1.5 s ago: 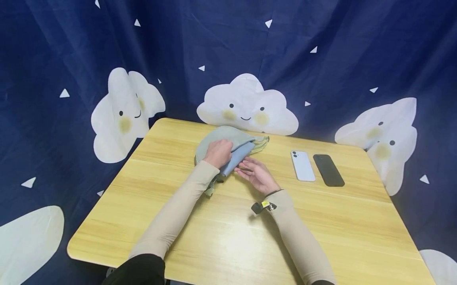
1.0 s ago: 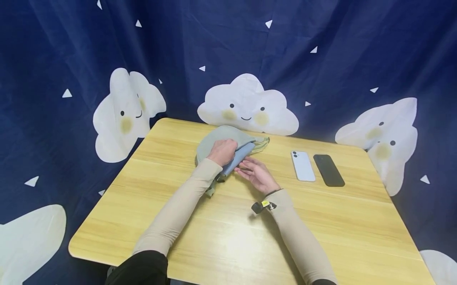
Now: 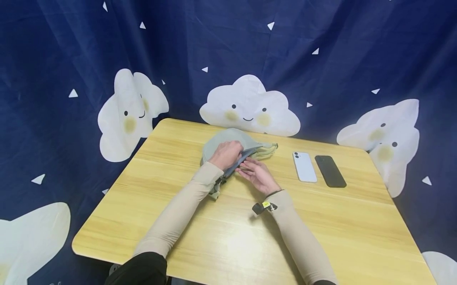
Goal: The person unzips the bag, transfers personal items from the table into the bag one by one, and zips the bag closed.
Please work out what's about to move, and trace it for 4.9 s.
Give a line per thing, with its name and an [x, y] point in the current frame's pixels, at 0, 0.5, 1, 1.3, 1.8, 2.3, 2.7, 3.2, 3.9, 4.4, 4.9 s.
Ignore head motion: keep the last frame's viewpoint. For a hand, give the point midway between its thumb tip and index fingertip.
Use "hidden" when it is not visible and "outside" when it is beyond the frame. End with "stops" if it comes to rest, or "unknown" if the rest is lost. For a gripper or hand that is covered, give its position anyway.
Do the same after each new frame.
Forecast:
left hand: [237, 155] [232, 159] [229, 163] [230, 164] [234, 161] [235, 161] [233, 162] [227, 168] [219, 165] stops
right hand: [243, 161] [244, 163] [242, 164] [240, 163] [243, 163] [241, 162] [240, 164] [249, 165] [303, 157] [333, 160] [340, 169]

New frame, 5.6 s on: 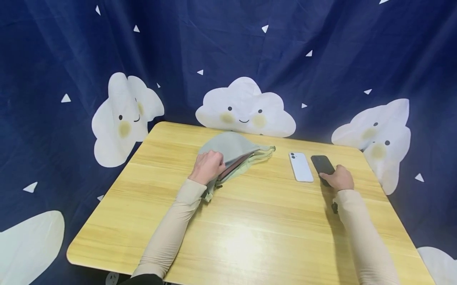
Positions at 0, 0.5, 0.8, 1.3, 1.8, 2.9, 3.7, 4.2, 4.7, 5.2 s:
black smartphone: [325, 170] [326, 174] [327, 176] [327, 177] [328, 179] [316, 173] [289, 171] [277, 172] [265, 173] [255, 172]
right hand: [329, 173] [327, 179] [329, 182] [335, 183] [336, 185] [328, 177] [302, 175] [288, 176] [275, 177] [264, 176]

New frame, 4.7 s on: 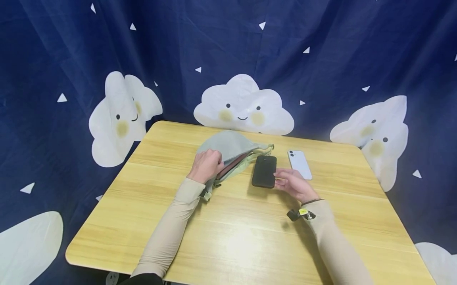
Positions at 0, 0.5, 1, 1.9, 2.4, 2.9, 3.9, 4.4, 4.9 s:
black smartphone: [264, 171] [254, 171] [249, 167] [238, 162] [236, 160] [235, 160] [234, 161] stops
right hand: [274, 175] [263, 174] [258, 171] [247, 164] [241, 162] [239, 163] [242, 158] [239, 157] [238, 159]

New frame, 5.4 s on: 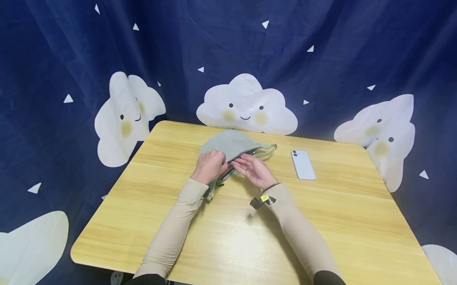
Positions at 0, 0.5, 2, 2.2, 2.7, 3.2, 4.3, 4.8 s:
right hand: [240, 157] [238, 157] [311, 153] [313, 158] [304, 170] [302, 170] [301, 174] [305, 174]

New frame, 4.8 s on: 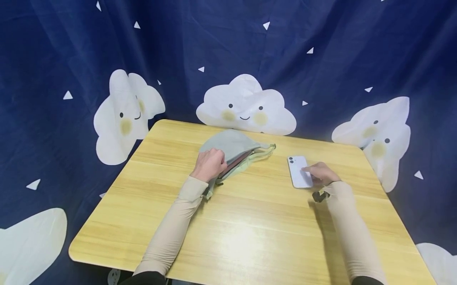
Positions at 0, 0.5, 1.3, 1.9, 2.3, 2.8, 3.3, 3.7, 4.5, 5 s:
pale blue smartphone: [300, 172] [296, 173] [294, 173] [292, 173] [291, 173] [287, 171] [283, 170] [277, 168] [267, 169] [259, 168]
right hand: [303, 174] [304, 174] [302, 175] [301, 175] [299, 174] [297, 174] [293, 172] [287, 171] [275, 171] [266, 170]

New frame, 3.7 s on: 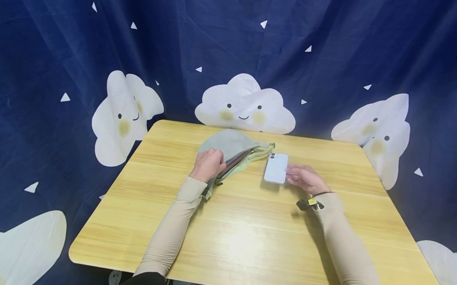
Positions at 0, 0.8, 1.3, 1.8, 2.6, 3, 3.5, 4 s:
pale blue smartphone: [276, 168] [266, 168] [258, 168] [251, 167] [246, 163] [244, 161] [239, 160] [237, 159]
right hand: [286, 170] [275, 171] [265, 170] [259, 169] [256, 163] [252, 161] [247, 161] [244, 159]

